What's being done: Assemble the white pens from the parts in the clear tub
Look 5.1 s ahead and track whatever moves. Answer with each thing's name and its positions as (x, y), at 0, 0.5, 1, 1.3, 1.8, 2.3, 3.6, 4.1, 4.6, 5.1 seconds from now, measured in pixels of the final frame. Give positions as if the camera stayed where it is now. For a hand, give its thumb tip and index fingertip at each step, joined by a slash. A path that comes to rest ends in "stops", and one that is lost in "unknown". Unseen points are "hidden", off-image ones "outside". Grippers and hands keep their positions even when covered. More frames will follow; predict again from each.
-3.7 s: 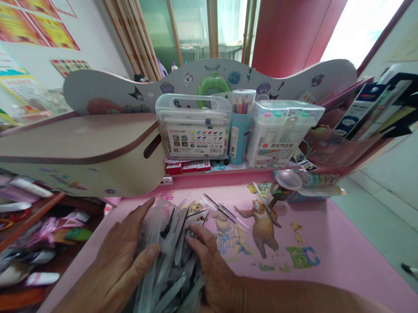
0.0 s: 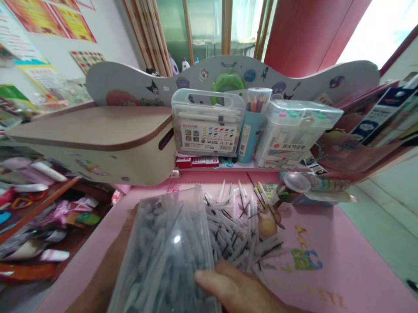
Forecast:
clear plastic tub with yellow label: hidden (197, 248) (191, 251) (188, 250) (188, 253) (188, 253) (181, 252) (204, 250) (228, 235) (234, 234)
pile of white pen barrels and black parts: (229, 237) (229, 237) (229, 237) (229, 237) (229, 237) (237, 225) (225, 221) (178, 264) stops

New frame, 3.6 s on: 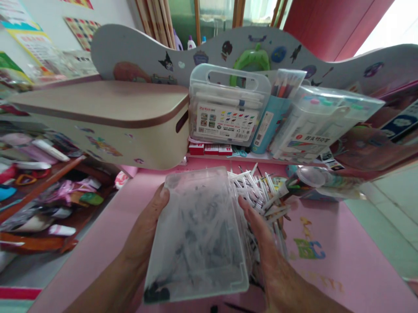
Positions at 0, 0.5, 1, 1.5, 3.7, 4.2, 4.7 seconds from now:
clear plastic tub with yellow label: (197, 237) (219, 237) (241, 224) (248, 223) hidden hidden (366, 260)
pile of white pen barrels and black parts: (251, 209) (200, 248) (200, 248) (200, 248) (207, 230) (217, 230) (217, 226)
left hand: (174, 188)/(188, 181) (169, 189)/(177, 181) (179, 190)/(184, 185) (181, 189)/(186, 184) (160, 190)/(166, 184) (134, 237)/(140, 213) (218, 246)/(225, 204)
right hand: outside/(252, 211) (235, 277)/(257, 220) (259, 253)/(277, 205) (268, 248)/(286, 201) unknown

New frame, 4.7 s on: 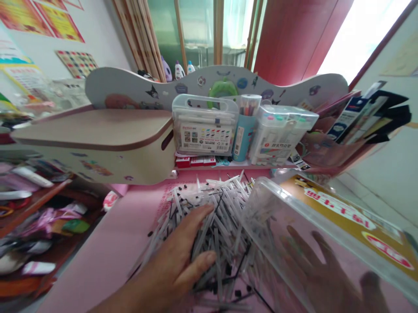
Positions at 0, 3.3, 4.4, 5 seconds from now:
clear plastic tub with yellow label: (330, 243) (358, 250) stops
left hand: (204, 249)/(209, 209) outside outside outside/(210, 310)
right hand: (343, 259)/(311, 229) outside outside outside

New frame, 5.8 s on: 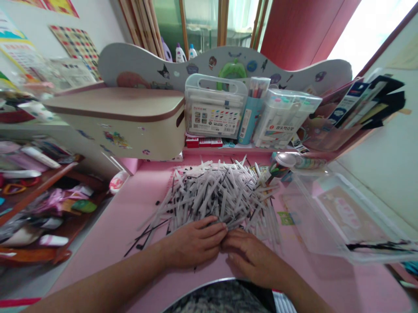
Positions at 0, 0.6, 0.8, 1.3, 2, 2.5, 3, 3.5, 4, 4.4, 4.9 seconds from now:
pile of white pen barrels and black parts: (216, 197) (216, 201) (217, 201) (218, 201) (219, 205) stops
left hand: (216, 250)/(219, 247) (154, 206)/(157, 197) (164, 201)/(166, 190) (166, 226)/(162, 199) (149, 241)/(152, 219) (132, 224)/(163, 216) (143, 215)/(171, 208) (183, 241)/(194, 238) (189, 242)/(198, 239) (193, 247)/(197, 239) (198, 243)/(200, 236)
right hand: (233, 259)/(220, 257) (229, 274)/(221, 278) (226, 273)/(218, 276) (226, 274)/(216, 273) (229, 277)/(218, 276) (229, 253)/(222, 250) (228, 248)/(225, 248) (231, 246)/(221, 238) stops

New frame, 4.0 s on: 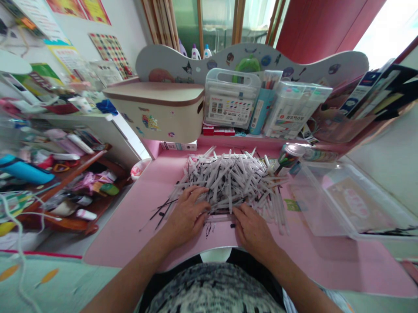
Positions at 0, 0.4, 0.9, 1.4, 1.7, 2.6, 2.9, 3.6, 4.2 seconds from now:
left hand: (203, 212)/(210, 211) (206, 218)/(210, 211) (210, 215)/(212, 209) (214, 212)/(214, 208) (214, 209)/(215, 207) (212, 206)/(213, 209) (208, 206)/(209, 209) (196, 211)/(198, 214) (195, 205)/(192, 209)

